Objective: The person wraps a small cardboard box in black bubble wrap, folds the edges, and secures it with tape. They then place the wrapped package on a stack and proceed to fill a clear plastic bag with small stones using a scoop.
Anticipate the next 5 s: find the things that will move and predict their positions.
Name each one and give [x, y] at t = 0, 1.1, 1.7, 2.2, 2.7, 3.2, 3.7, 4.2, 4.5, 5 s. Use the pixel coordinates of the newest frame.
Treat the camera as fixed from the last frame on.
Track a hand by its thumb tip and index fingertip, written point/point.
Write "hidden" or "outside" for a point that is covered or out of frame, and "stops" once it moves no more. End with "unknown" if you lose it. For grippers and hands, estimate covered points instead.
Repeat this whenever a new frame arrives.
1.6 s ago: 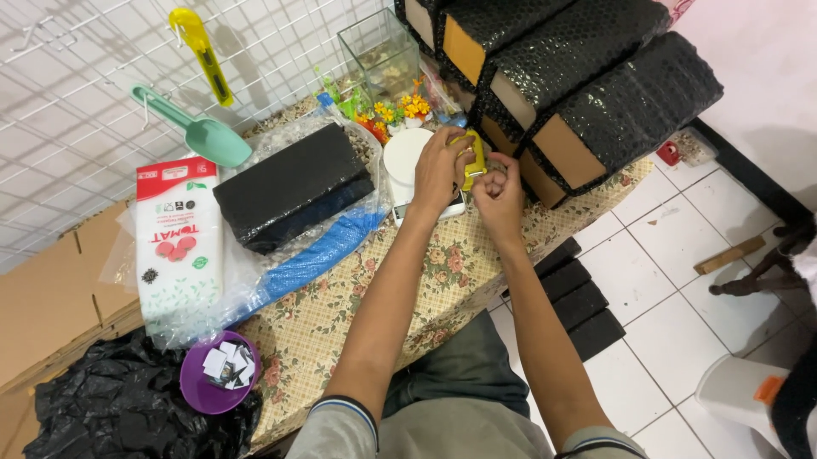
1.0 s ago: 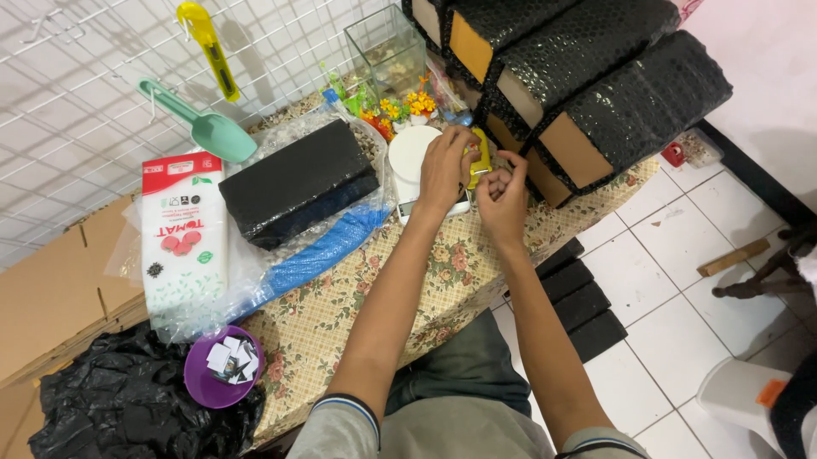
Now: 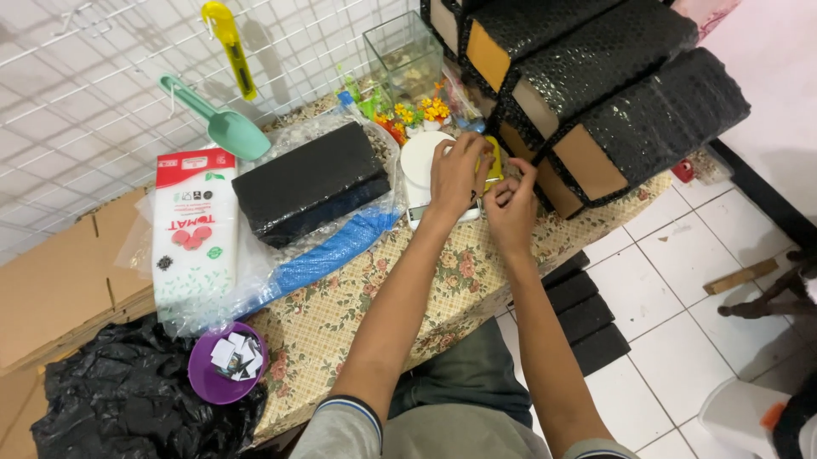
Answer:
small box wrapped in black bubble wrap: [311, 184] [311, 184] [311, 184] [306, 188] [306, 170] [310, 165] stops
piece of clear tape: [493, 181] [345, 213] [264, 244] hidden hidden hidden hidden hidden hidden hidden
left hand: [491, 158]/[489, 150] [342, 218]/[309, 186] [259, 251]/[217, 224] [286, 237]/[238, 208] [309, 244]/[269, 248] [297, 198]/[293, 187] [300, 188]/[296, 189] [288, 212]/[270, 210] [274, 206]/[265, 205] [271, 205]/[272, 205]
right hand: [495, 191]/[510, 164] [357, 208]/[362, 171] [274, 237]/[271, 237] [297, 221]/[305, 169] [305, 203]/[295, 136] [299, 202]/[273, 124] [305, 221]/[245, 132] [324, 184]/[243, 132] [326, 204]/[249, 134] [324, 196]/[250, 133]

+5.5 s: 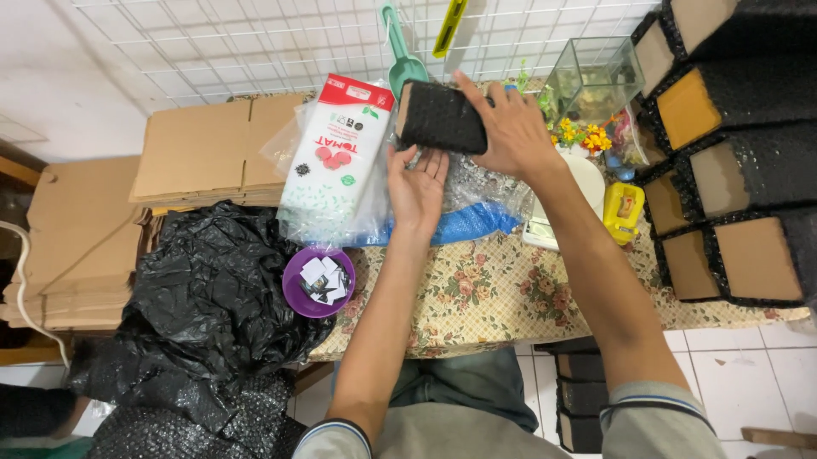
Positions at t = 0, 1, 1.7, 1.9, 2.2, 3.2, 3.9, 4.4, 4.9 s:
small box wrapped in black bubble wrap: [460, 121] [470, 137] [480, 130] [459, 146] [458, 165] stops
left hand: [419, 150]/[400, 140] [444, 179]/[448, 161] [474, 197]/[452, 157] [454, 197]/[447, 162] [451, 210]/[457, 174] [469, 183]/[468, 175] [470, 185]/[467, 185] [476, 193]/[467, 181] [472, 194]/[466, 180]
right hand: [465, 149]/[458, 74] [436, 166]/[504, 129] [521, 174]/[489, 136] [556, 171]/[554, 151] [500, 170]/[501, 169] [482, 173]/[478, 178] [480, 178]/[482, 182] [479, 175]/[481, 179] [471, 173]/[479, 179]

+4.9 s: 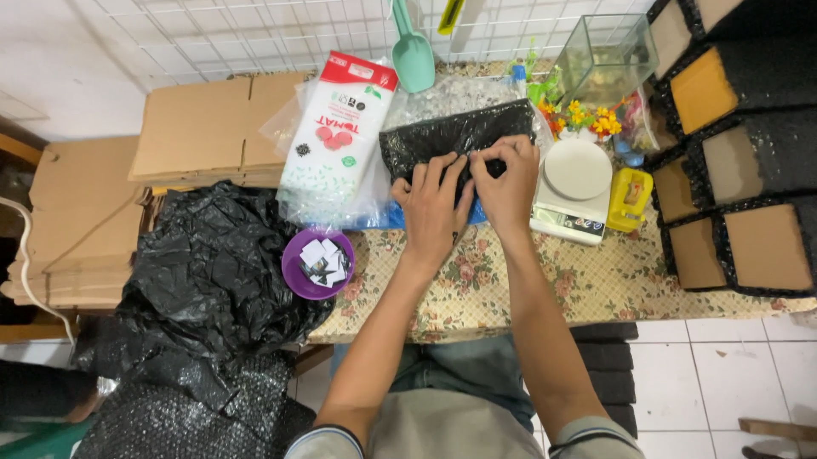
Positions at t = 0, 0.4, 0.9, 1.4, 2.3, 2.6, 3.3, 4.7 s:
small box wrapped in black bubble wrap: [458, 140] [453, 147] [451, 157] [442, 178] hidden hidden hidden outside
left hand: [471, 176]/[466, 162] [469, 181]/[465, 162] [467, 183]/[452, 158] [427, 188]/[443, 155] [524, 258]/[458, 140] [533, 234]/[504, 169] outside/[739, 65] [508, 131]/[520, 117]
right hand: [472, 156]/[479, 161] [471, 158]/[488, 163] [483, 170]/[478, 156] [500, 162]/[529, 126] [597, 186]/[690, 153] [672, 207]/[769, 185] [805, 136]/outside [549, 121]/[546, 110]

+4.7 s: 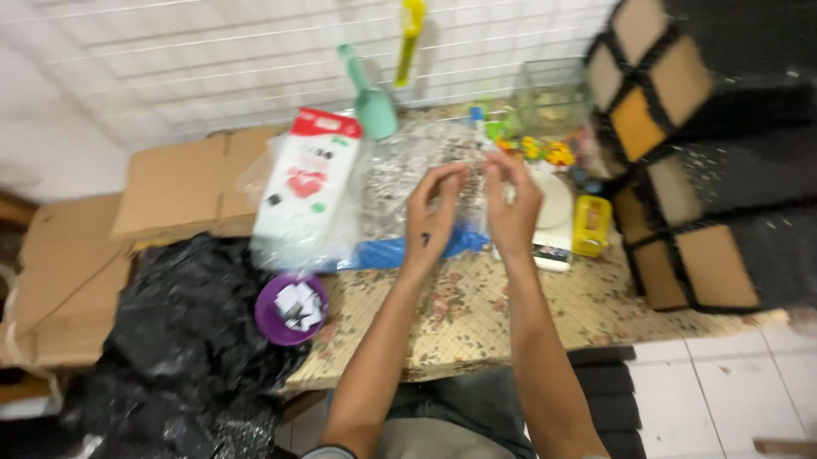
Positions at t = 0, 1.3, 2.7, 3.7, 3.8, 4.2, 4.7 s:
clear plastic bag: hidden [335, 193] [389, 187] [405, 159] [408, 157] [418, 142] [381, 157]
left hand: [455, 177]/[465, 164] [338, 211]/[330, 179] [361, 162]/[319, 144] [344, 168]/[342, 155] [351, 165]/[343, 153] [396, 169]/[400, 164] [371, 167]/[377, 170]
right hand: [493, 166]/[489, 155] [332, 180]/[345, 143] [405, 171]/[408, 157] [460, 147]/[460, 139] [470, 148]/[470, 137] [450, 156]/[455, 164] [379, 187]/[380, 168]

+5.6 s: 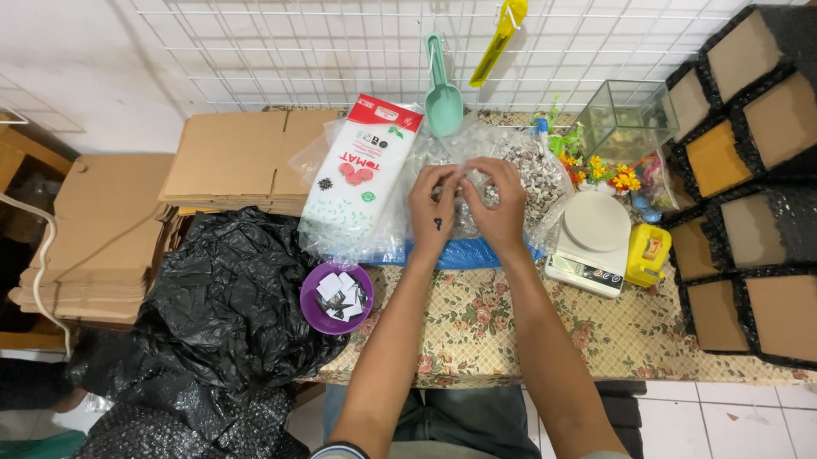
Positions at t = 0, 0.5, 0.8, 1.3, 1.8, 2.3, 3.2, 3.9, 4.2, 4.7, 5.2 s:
clear plastic bag: [465, 172] [467, 186] [449, 191] [474, 176] [456, 186] [473, 191] [452, 185] [459, 176] [463, 181] [466, 185] [473, 173]
left hand: [458, 171]/[459, 168] [442, 162]/[453, 150] [418, 163]/[422, 154] [474, 205]/[468, 160] [436, 179]/[432, 172] [463, 188]/[459, 175] [433, 180]/[444, 177] [441, 175]/[443, 166] [427, 165]/[433, 155] [445, 163]/[448, 170] [447, 167]/[444, 162]
right hand: [463, 180]/[465, 165] [489, 165]/[488, 167] [453, 186]/[451, 170] [484, 168]/[485, 165] [449, 187]/[449, 177] [489, 169]/[487, 162] [456, 179]/[460, 171] [458, 180]/[469, 163] [479, 172]/[482, 158] [466, 180]/[468, 164] [499, 185]/[493, 157]

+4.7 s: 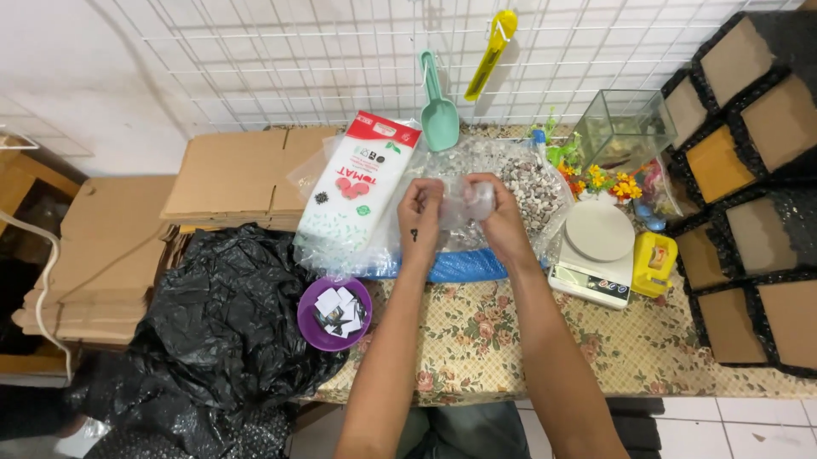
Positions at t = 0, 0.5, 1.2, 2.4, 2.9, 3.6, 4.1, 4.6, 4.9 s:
clear plastic bag: [462, 201] [469, 189] [469, 184] [440, 174] [408, 170] [421, 152] [478, 170] [488, 168] [486, 165]
mint green plastic scoop: [438, 112] [438, 112] [438, 112] [438, 112] [427, 94] [459, 130] [545, 190] [527, 219] [446, 184]
left hand: [440, 179]/[443, 186] [442, 183]/[440, 179] [458, 185]/[436, 172] [422, 191]/[431, 165] [414, 175]/[389, 151] [450, 172]/[397, 147] [481, 212]/[459, 168] [478, 197]/[468, 158] [476, 194]/[467, 158]
right hand: [463, 196]/[464, 180] [496, 200]/[489, 173] [492, 194]/[493, 180] [469, 148]/[455, 149] [410, 103]/[433, 70] [450, 141]/[464, 113] [560, 194]/[570, 156] [549, 216]/[542, 211] [489, 216]/[481, 200]

